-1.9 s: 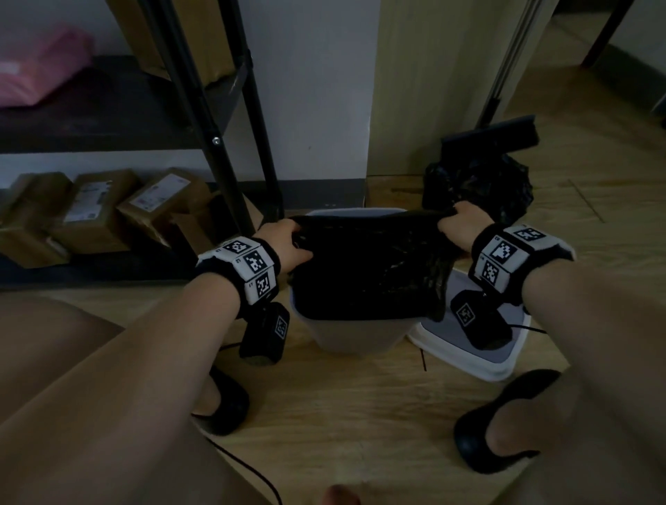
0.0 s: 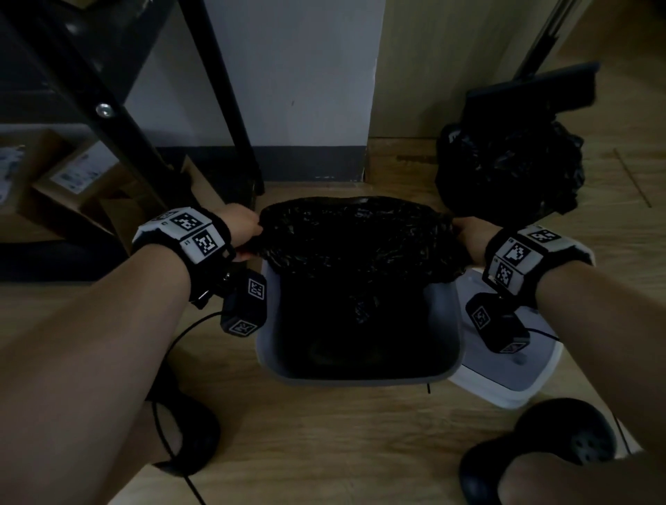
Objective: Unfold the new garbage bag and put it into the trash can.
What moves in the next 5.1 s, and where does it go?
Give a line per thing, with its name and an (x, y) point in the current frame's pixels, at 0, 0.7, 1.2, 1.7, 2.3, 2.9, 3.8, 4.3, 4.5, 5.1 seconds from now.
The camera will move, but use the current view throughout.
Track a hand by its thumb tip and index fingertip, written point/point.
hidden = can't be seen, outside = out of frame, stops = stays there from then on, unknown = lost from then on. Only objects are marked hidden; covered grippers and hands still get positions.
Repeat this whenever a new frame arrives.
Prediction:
black garbage bag liner: (359, 250) (356, 269) (359, 272) (365, 289) (371, 298) (371, 317) (374, 310) (377, 308) (377, 304) (363, 306)
left hand: (260, 231)/(258, 228) (327, 279)/(314, 268) (292, 277)/(281, 269) (263, 276)/(277, 248) (278, 330)/(299, 318) (275, 377)/(273, 359) (261, 324)/(267, 309) (309, 320)/(310, 308) (308, 308)/(320, 301) (252, 334)/(264, 324)
right hand: (450, 242)/(443, 233) (378, 270)/(402, 271) (422, 283)/(439, 264) (468, 284)/(468, 269) (464, 323)/(473, 330) (452, 379)/(477, 419) (432, 384)/(432, 373) (425, 402)/(428, 383) (415, 412)/(421, 386) (406, 403)/(419, 385)

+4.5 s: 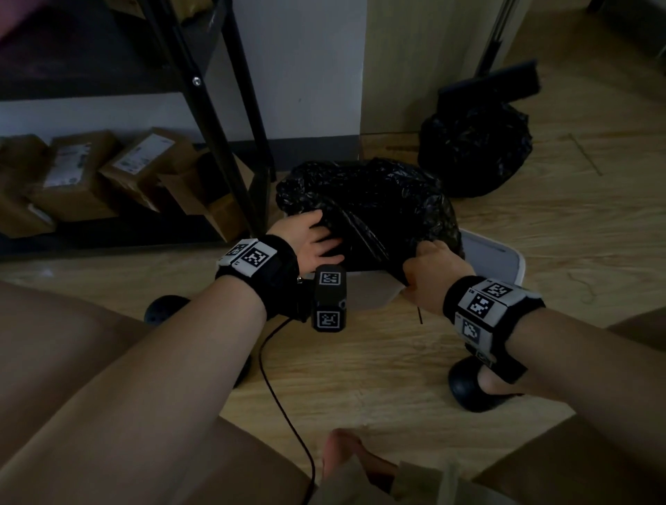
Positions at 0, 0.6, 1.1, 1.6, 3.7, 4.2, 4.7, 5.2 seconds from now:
black garbage bag liner: (369, 213) (360, 218) (355, 222) (355, 225) (359, 260) (359, 261) (358, 257) (352, 233)
left hand: (322, 214)/(329, 221) (282, 243)/(289, 240) unknown
right hand: (400, 287)/(405, 277) (394, 282)/(404, 278) (398, 280)/(405, 277) (390, 284)/(408, 282) (323, 240)/(327, 237) unknown

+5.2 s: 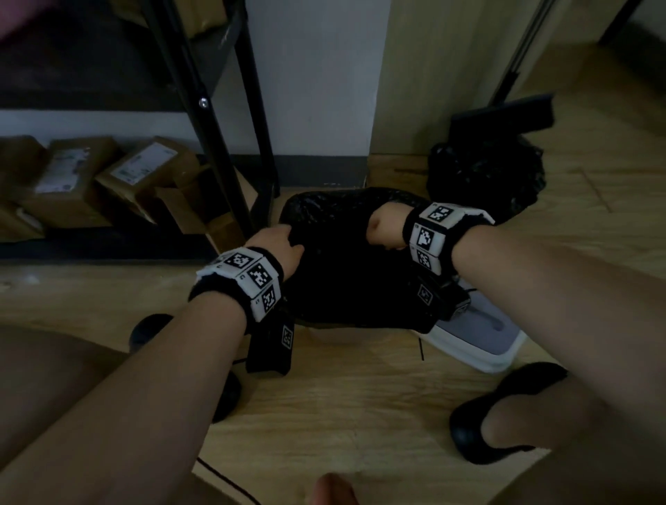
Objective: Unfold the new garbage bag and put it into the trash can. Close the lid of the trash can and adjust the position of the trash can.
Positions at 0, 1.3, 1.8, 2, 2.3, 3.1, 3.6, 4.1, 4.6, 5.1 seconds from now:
black garbage bag liner: (356, 260) (360, 324) stops
grey and white swing lid: hidden (495, 302) (481, 295) (483, 295) (544, 268) (468, 198) (364, 242) (366, 242) (366, 237) (365, 243)
left hand: (301, 242)/(288, 231) (505, 314)/(482, 310) unknown
right hand: (369, 236)/(373, 243) (516, 335)/(523, 335) (513, 330)/(516, 332) (523, 329)/(526, 328) (589, 292)/(585, 301) (558, 186)/(530, 197) (439, 211)/(434, 216) (438, 216)/(432, 221) (437, 212)/(432, 209) (433, 218)/(429, 215)

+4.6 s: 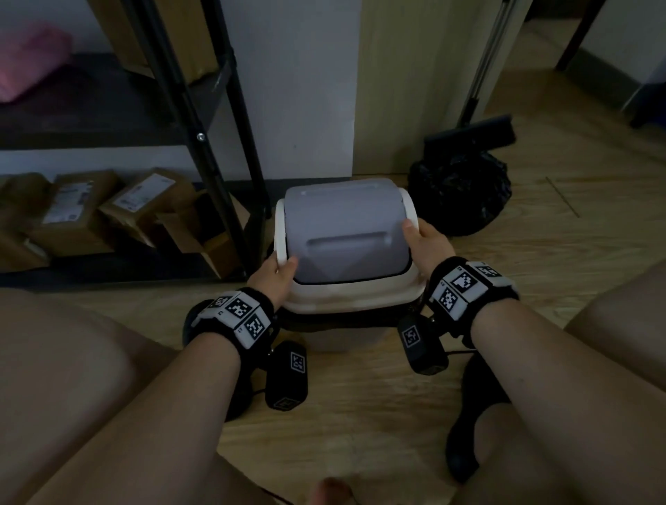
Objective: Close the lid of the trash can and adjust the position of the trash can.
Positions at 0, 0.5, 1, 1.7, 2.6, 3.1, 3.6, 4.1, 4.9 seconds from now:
left hand: (294, 252)/(287, 250) (289, 260)/(281, 256) (291, 261)/(283, 258) (288, 257)/(282, 253) (304, 272)/(281, 280) (305, 277)/(284, 288) (294, 231)/(272, 211) (284, 221)/(280, 203) (310, 306)/(282, 251)
right hand: (407, 218)/(405, 218) (404, 224)/(403, 223) (405, 231)/(406, 227) (409, 229)/(407, 224) (409, 233)/(408, 240) (408, 239)/(407, 247) (400, 214)/(412, 201) (407, 216)/(397, 202) (369, 293)/(403, 239)

